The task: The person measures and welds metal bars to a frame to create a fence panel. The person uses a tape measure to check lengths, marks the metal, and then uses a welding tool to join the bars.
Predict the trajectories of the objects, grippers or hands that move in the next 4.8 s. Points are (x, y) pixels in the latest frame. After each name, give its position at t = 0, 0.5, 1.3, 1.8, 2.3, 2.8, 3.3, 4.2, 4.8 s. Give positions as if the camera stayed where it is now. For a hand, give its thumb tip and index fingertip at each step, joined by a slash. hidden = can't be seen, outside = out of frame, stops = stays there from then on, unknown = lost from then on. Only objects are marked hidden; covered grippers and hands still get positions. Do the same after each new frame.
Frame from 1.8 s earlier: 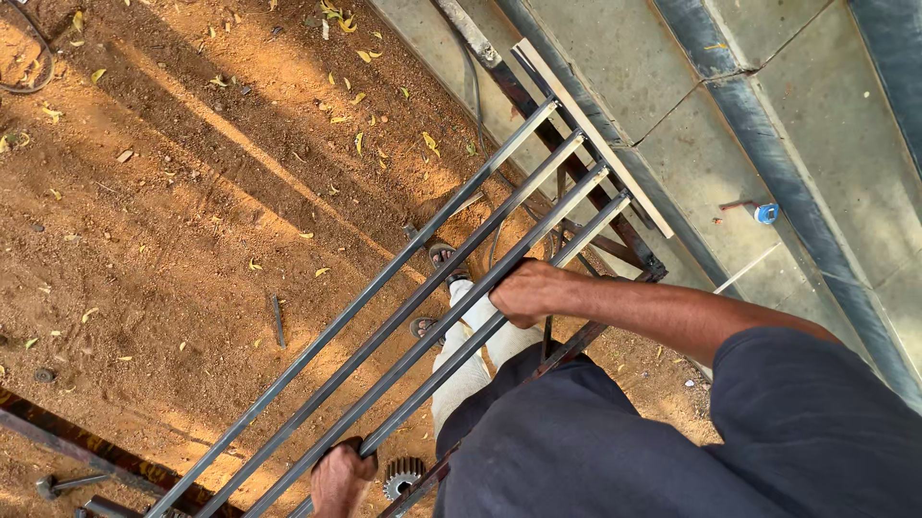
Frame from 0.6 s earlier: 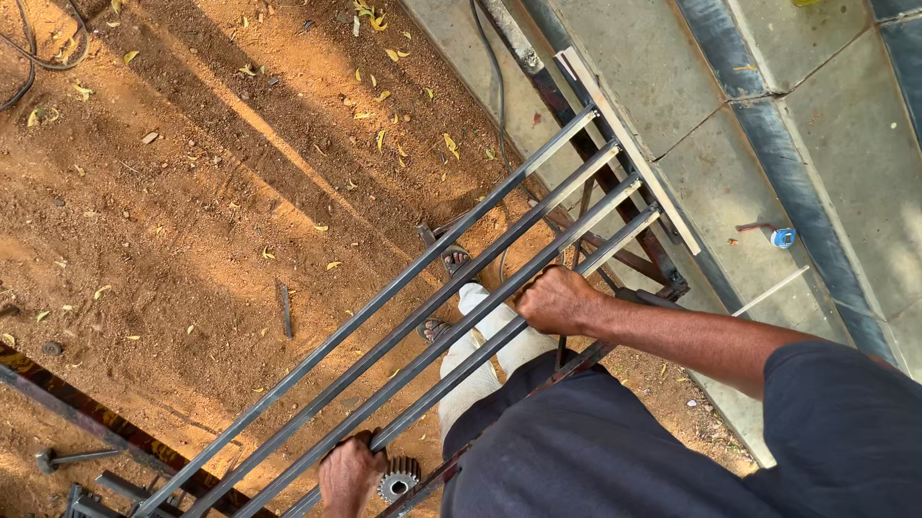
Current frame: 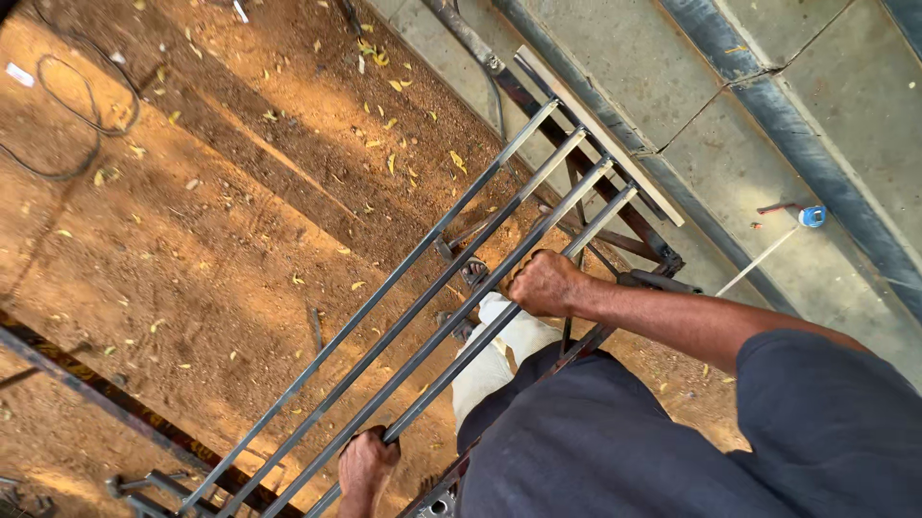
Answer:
four-bar metal fence panel: (415, 328) (411, 323) (412, 329) (409, 330) (416, 325) (419, 321) (428, 316) (420, 321) (445, 293)
left hand: (388, 442)/(386, 445) (387, 432)/(378, 437) (386, 428)/(381, 435) (385, 432)/(382, 442) (389, 436)/(380, 438) (374, 437)/(373, 443) (366, 447)/(365, 445) (363, 455)/(354, 469) (373, 445)/(361, 457)
right hand: (528, 284)/(544, 290) (531, 282)/(541, 289) (556, 274)/(543, 269) (553, 266)/(548, 272) (558, 267)/(548, 272) (548, 282)/(543, 276) (581, 276)/(579, 272) (549, 255)/(563, 270) (555, 263)/(566, 268)

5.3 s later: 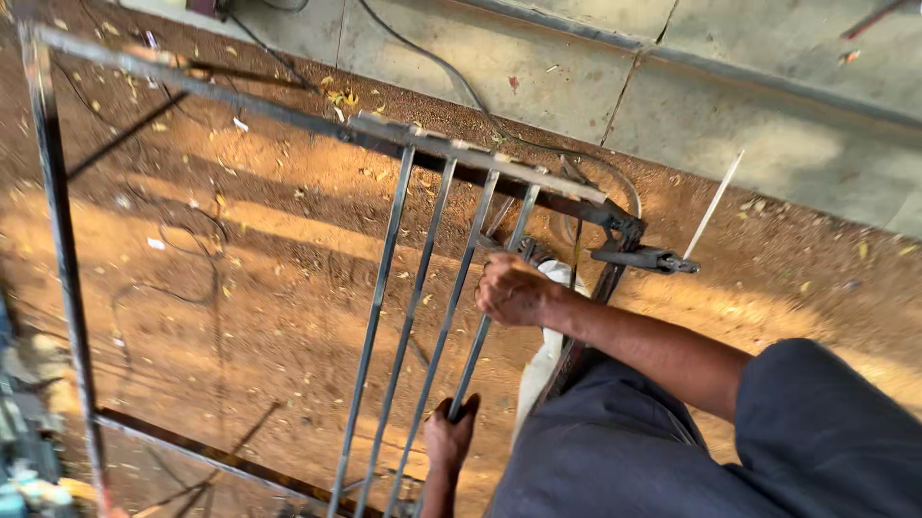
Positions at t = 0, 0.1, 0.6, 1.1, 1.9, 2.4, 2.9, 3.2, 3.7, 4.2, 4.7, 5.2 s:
four-bar metal fence panel: (432, 319) (430, 312) (421, 322) (423, 333) (418, 333) (440, 293) (409, 323) (408, 339) (404, 361) (405, 356) (401, 355) (398, 322)
left hand: (476, 397)/(461, 413) (487, 377)/(471, 398) (480, 355)/(472, 385) (474, 361)/(474, 389) (474, 360)/(468, 373) (464, 403)/(459, 409) (428, 499)/(419, 499) (428, 499)/(426, 499) outside outside outside outside
right hand: (495, 289)/(518, 295) (500, 289)/(517, 296) (485, 282)/(513, 302) (483, 294)/(515, 300) (486, 287)/(507, 301) (518, 282)/(520, 269) (495, 316)/(489, 306) (458, 434)/(454, 419) (444, 479)/(441, 472) (441, 473)/(438, 462) (444, 453)/(438, 442) (444, 438)/(446, 430)

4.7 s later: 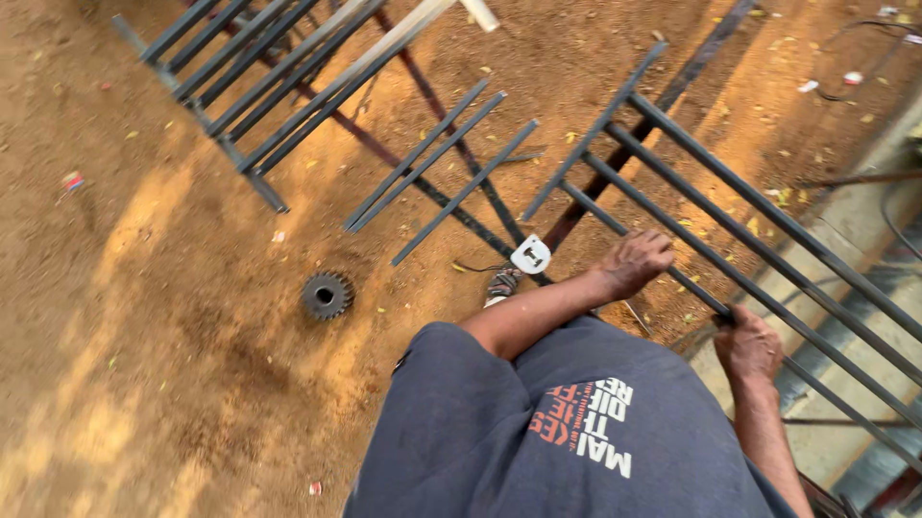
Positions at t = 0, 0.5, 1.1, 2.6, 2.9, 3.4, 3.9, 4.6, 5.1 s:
four-bar metal fence panel: (778, 288) (755, 269) (741, 288) stops
short square metal bar: (465, 191) (465, 191) (474, 180) (541, 257) (574, 233) (742, 275) (755, 277) (762, 279) (740, 275)
white tape measure: (530, 255) (530, 255) (530, 255) hidden (540, 259) (777, 464) (816, 434) (849, 416) (766, 413)
left hand: (656, 261)/(662, 259) (550, 229)/(572, 215) (453, 211)/(452, 202) (563, 272)/(562, 246) (593, 266)/(593, 252) (757, 293)/(757, 277) (775, 291)/(765, 282) (783, 294)/(769, 284) (764, 322)/(744, 315)
right hand: (720, 315)/(725, 310) (710, 309)/(721, 317) (576, 317)/(602, 269) (522, 275)/(532, 257) (534, 282)/(559, 262) (790, 467)/(794, 459) (838, 440)/(833, 431) (888, 420)/(872, 400) (776, 406)/(793, 403)

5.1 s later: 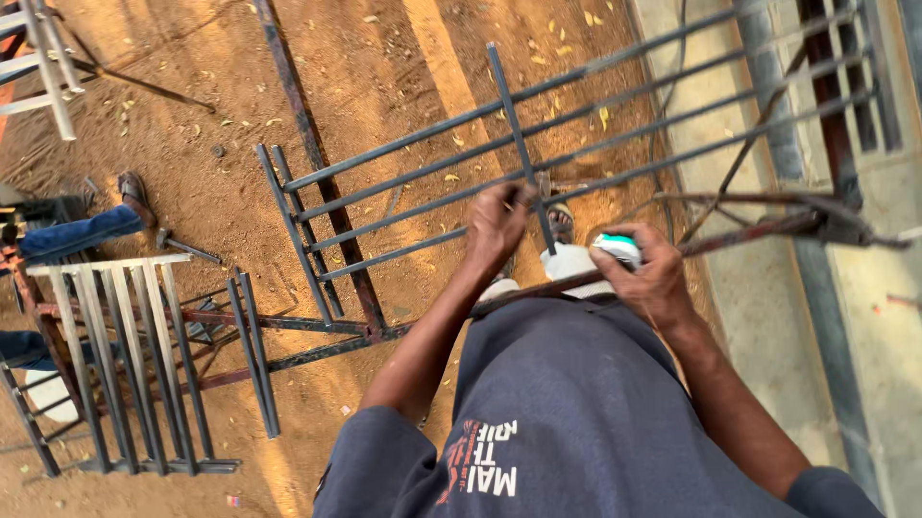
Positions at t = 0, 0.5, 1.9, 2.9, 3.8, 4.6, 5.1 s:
short square metal bar: (521, 150) (521, 150) (507, 170) (510, 168) (506, 167) (504, 162) (506, 160)
white tape measure: (618, 252) (567, 351) (584, 405) stops
left hand: (534, 193)/(528, 196) (521, 282)/(517, 286) (506, 166)/(492, 138) (510, 162)/(499, 139) (507, 162)/(493, 139) (509, 160)/(496, 138) (506, 158)/(490, 132)
right hand: (595, 255)/(608, 235) (551, 357)/(564, 327) (576, 399)/(588, 385) stops

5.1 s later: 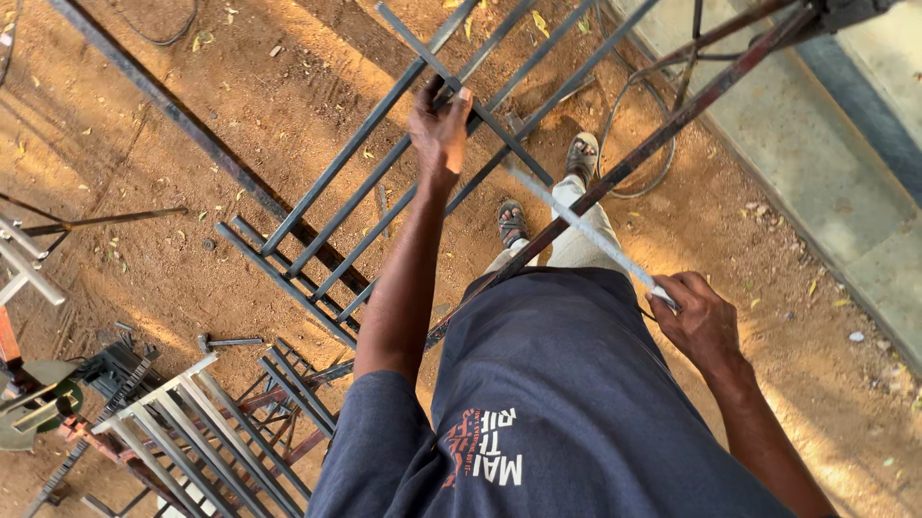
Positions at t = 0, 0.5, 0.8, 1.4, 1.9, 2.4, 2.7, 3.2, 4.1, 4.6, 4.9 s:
short square metal bar: (465, 95) (479, 64) (479, 64) (479, 64) (479, 64) (476, 45) (479, 44) (483, 33) stops
white tape measure: (666, 298) (631, 200) (579, 125) (618, 52) (613, 57) (614, 49) stops
left hand: (465, 93)/(437, 76) (454, 222)/(464, 232) (418, 238)/(430, 233) (406, 265)/(403, 276) (501, 97)/(488, 99) (509, 79)/(478, 63) (513, 74)/(485, 62) (524, 62)/(489, 55) (532, 56)/(506, 61) stops
right hand: (651, 298)/(656, 281) (606, 208)/(605, 189) (578, 144)/(566, 126) (609, 72)/(596, 61) (612, 74)/(596, 63) (612, 66)/(598, 54) (613, 66)/(598, 52) (613, 61)/(596, 49) (608, 60)/(593, 49) stops

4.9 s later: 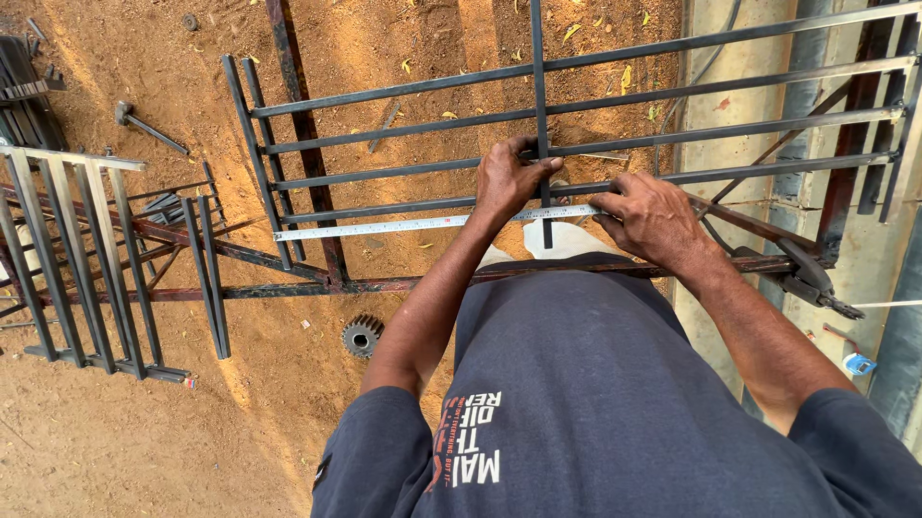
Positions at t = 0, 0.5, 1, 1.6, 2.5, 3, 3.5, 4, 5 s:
short square metal bar: (542, 117) (540, 117) (541, 121) (541, 122) (538, 126) (541, 110) (526, 108) (542, 80) (546, 134)
white tape measure: (609, 211) (609, 211) (608, 210) (607, 211) (613, 190) (641, 36) (594, 50) (623, 21) (615, 31)
left hand: (556, 163)/(539, 146) (556, 163)/(536, 146) (556, 164)/(541, 148) (554, 166)/(537, 148) (510, 148)/(492, 130) (538, 116)/(517, 103) (532, 134)/(519, 110) (570, 86)/(555, 64) (552, 134)/(536, 105)
right hand: (598, 219)/(595, 203) (596, 221)/(594, 203) (595, 222)/(594, 203) (596, 223)/(595, 205) (599, 200)/(599, 183) (618, 53)/(625, 39) (586, 44)/(595, 54) (626, 57)/(617, 37) (594, 44)/(594, 27)

